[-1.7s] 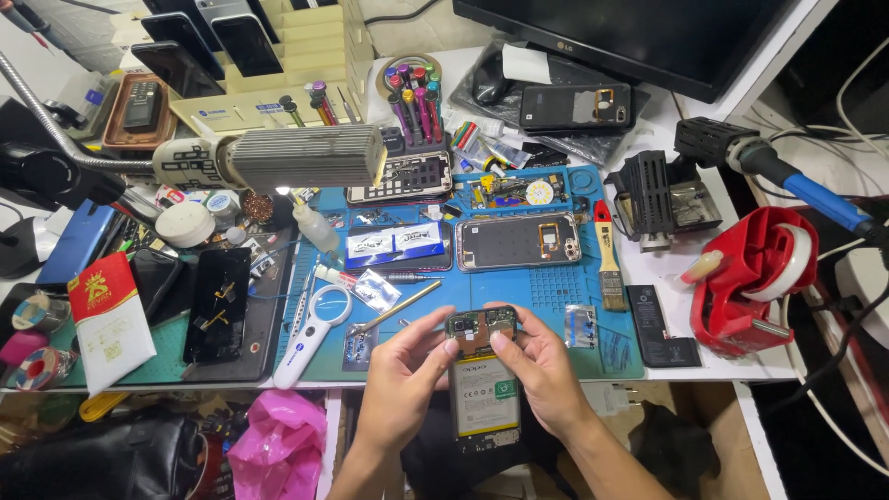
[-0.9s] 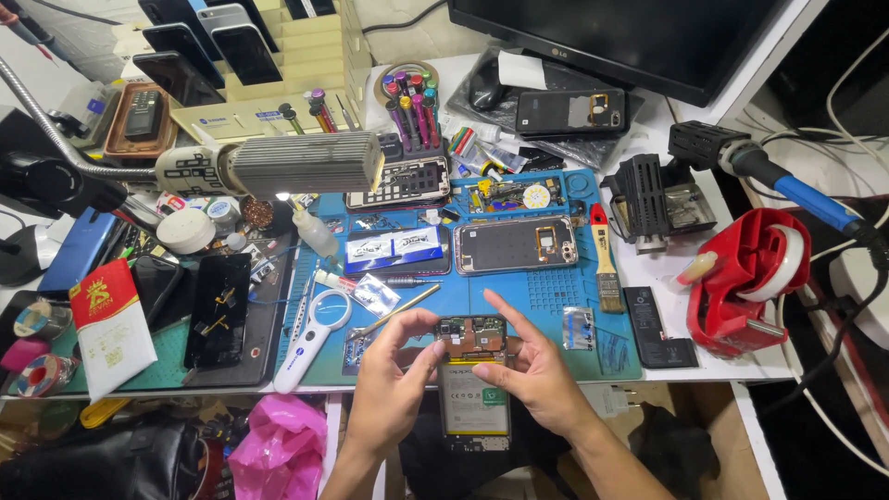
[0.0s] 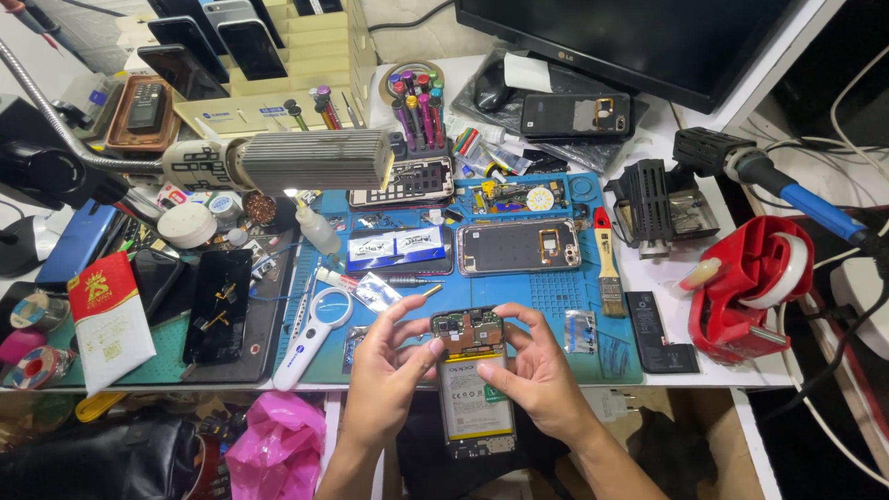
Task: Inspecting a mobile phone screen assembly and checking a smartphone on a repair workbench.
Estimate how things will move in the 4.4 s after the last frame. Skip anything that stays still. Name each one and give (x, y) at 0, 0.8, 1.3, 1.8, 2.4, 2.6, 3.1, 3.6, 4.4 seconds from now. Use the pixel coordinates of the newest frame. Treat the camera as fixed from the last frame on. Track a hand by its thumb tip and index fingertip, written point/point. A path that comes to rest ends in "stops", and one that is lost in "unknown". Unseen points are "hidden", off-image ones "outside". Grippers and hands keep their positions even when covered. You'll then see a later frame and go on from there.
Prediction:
left hand: (440, 343)/(424, 300) (438, 344)/(442, 319) (443, 339)/(446, 315) (441, 337)/(447, 310) (449, 339)/(454, 311) (450, 339)/(455, 311) (443, 340)/(450, 315) (437, 335)/(442, 306) (447, 341)/(451, 313)
right hand: (481, 369)/(495, 315) (478, 372)/(488, 312) (481, 370)/(493, 311) (480, 371)/(494, 311) (507, 350)/(484, 313) (512, 346)/(484, 317) (517, 353)/(504, 299) (515, 337)/(514, 340) (506, 339)/(479, 325)

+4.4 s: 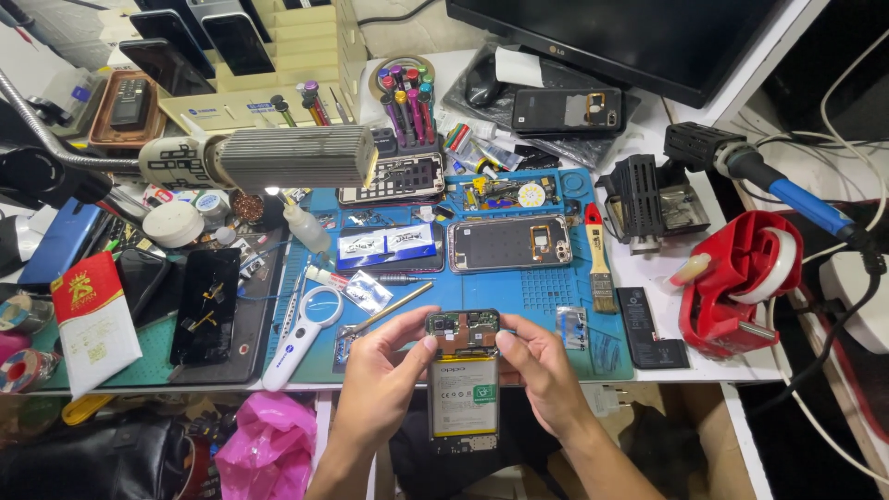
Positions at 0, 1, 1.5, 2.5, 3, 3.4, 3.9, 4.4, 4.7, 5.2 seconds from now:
opened phone screen assembly with exposed battery: (464, 381) (463, 388) (462, 388) (476, 391) (477, 400) (479, 402) (480, 403) (480, 387) (480, 387) (472, 372)
left hand: (437, 339)/(441, 311) (438, 343)/(444, 317) (443, 346)/(449, 328) (448, 356)/(457, 332) (444, 345)/(450, 347) (435, 343)/(450, 335) (444, 348)/(450, 342) (454, 351)/(459, 330) (460, 344)/(460, 342) (448, 332)/(450, 326)
right hand: (496, 336)/(470, 322) (484, 349)/(469, 336) (484, 349)/(469, 339) (489, 349)/(471, 344) (481, 357)/(467, 357) (484, 353)/(470, 353) (483, 354)/(465, 352) (495, 338)/(479, 335) (493, 338)/(479, 335) (478, 361)/(478, 320)

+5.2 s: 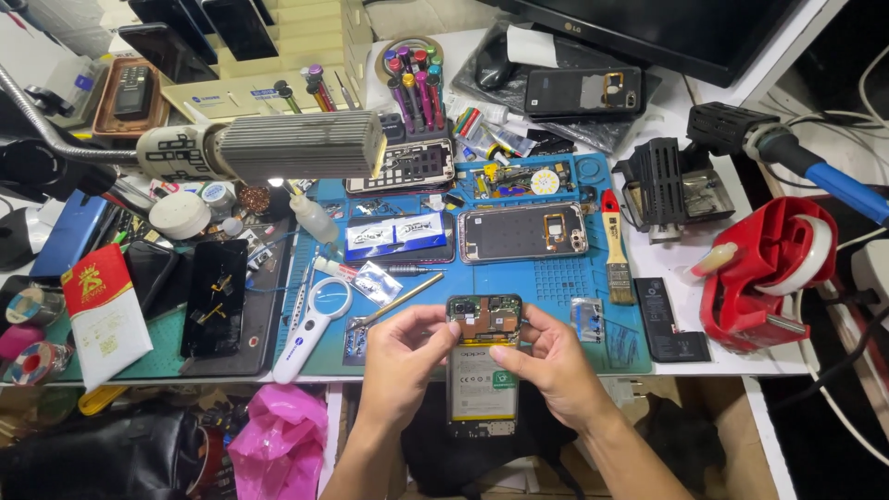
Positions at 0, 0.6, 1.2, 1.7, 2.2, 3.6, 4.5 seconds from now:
left hand: (459, 325)/(460, 319) (487, 342)/(487, 319) (491, 337)/(491, 318) (490, 339)/(494, 319) (491, 338)/(491, 327) (478, 321)/(476, 309) (476, 321)/(477, 320)

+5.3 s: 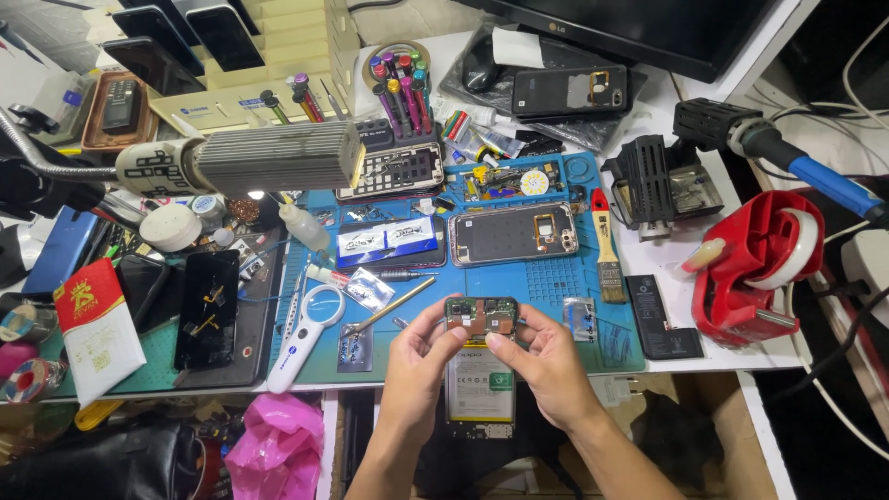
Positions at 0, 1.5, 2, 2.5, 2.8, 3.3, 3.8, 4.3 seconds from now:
left hand: (464, 331)/(464, 294) (482, 331)/(484, 316) (477, 319)/(478, 333) (488, 349)/(486, 320) (475, 341)/(474, 312) (483, 330)/(475, 322) stops
right hand: (487, 340)/(482, 313) (497, 328)/(484, 321) (494, 338)/(479, 326) (505, 320)/(500, 323) (492, 342)/(483, 309) stops

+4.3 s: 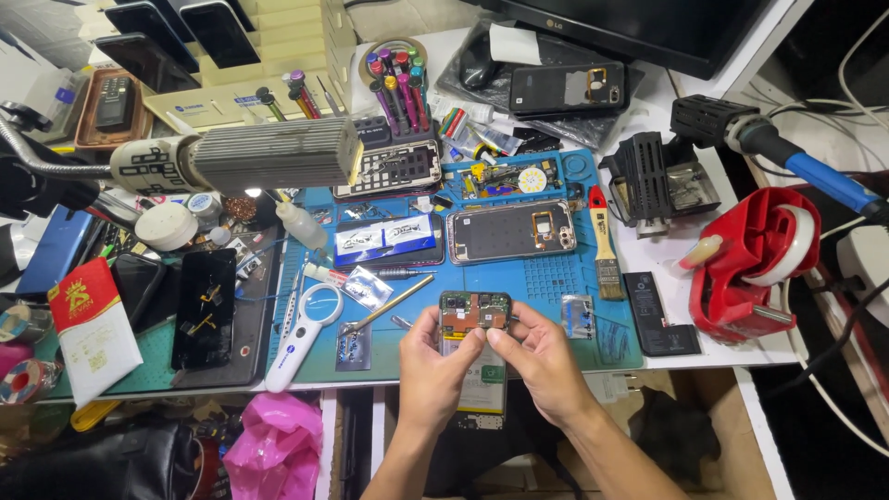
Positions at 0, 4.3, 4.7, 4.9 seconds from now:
opened phone screen assembly with exposed battery: (476, 360) (490, 314) stops
left hand: (483, 327)/(474, 316) outside outside outside

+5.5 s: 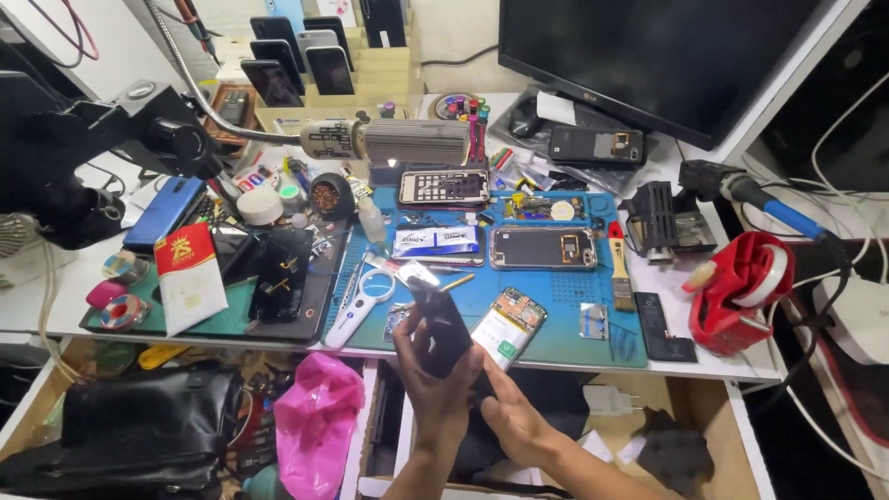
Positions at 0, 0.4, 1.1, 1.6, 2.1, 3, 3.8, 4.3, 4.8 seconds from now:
black smartphone with colorful lock screen: (442, 328) (468, 336) (476, 326) (458, 326) (457, 326) (472, 310) (474, 305) (485, 317) (466, 343)
left hand: (480, 351)/(426, 309) (377, 324)/(435, 282) (455, 350)/(434, 284) (491, 335)/(407, 273) (496, 339)/(405, 276) (508, 325)/(428, 258) (509, 318)/(431, 254) (404, 290)/(461, 257) (389, 311)/(488, 285)
right hand: (487, 400)/(461, 339) (525, 350)/(452, 374) (520, 348)/(482, 324) (500, 363)/(470, 335) (500, 364)/(475, 335) (513, 347)/(482, 327) (516, 348)/(492, 319) (528, 331)/(475, 326) (515, 348)/(466, 350)

